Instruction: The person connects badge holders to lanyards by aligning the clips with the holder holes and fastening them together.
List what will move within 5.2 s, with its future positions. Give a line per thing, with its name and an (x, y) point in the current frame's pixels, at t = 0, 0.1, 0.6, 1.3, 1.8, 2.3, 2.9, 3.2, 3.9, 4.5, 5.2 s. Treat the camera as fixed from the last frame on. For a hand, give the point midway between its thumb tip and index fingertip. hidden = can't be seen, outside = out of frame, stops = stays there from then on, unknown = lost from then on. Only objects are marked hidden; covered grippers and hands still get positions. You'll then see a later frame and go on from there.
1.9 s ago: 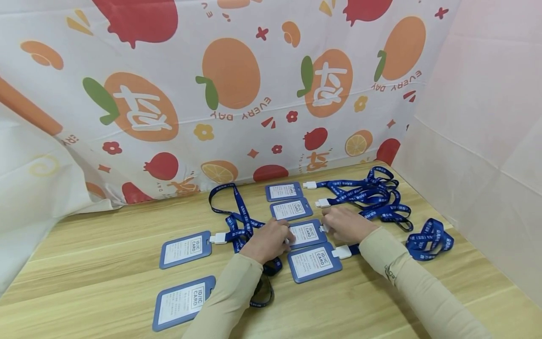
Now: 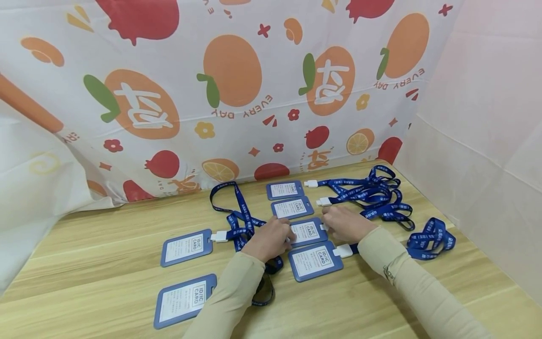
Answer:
left hand: (279, 246) (279, 246) (280, 245) (280, 245) (282, 231) (281, 221) (278, 216) (277, 215) (276, 213) (272, 217) (273, 220)
right hand: (313, 228) (313, 228) (314, 227) (313, 227) (309, 219) (309, 213) (310, 205) stops

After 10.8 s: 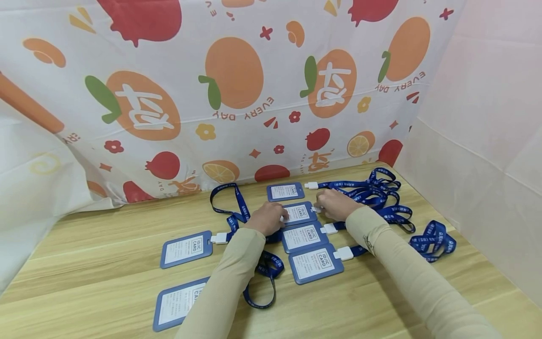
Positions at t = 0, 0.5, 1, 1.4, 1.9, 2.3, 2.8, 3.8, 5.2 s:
left hand: (272, 224) (272, 224) (272, 224) (272, 224) (272, 224) (272, 224) (272, 223) (272, 224) (261, 198)
right hand: (306, 211) (305, 211) (305, 209) (306, 211) (309, 213) (309, 212) (309, 213) (305, 211) (301, 197)

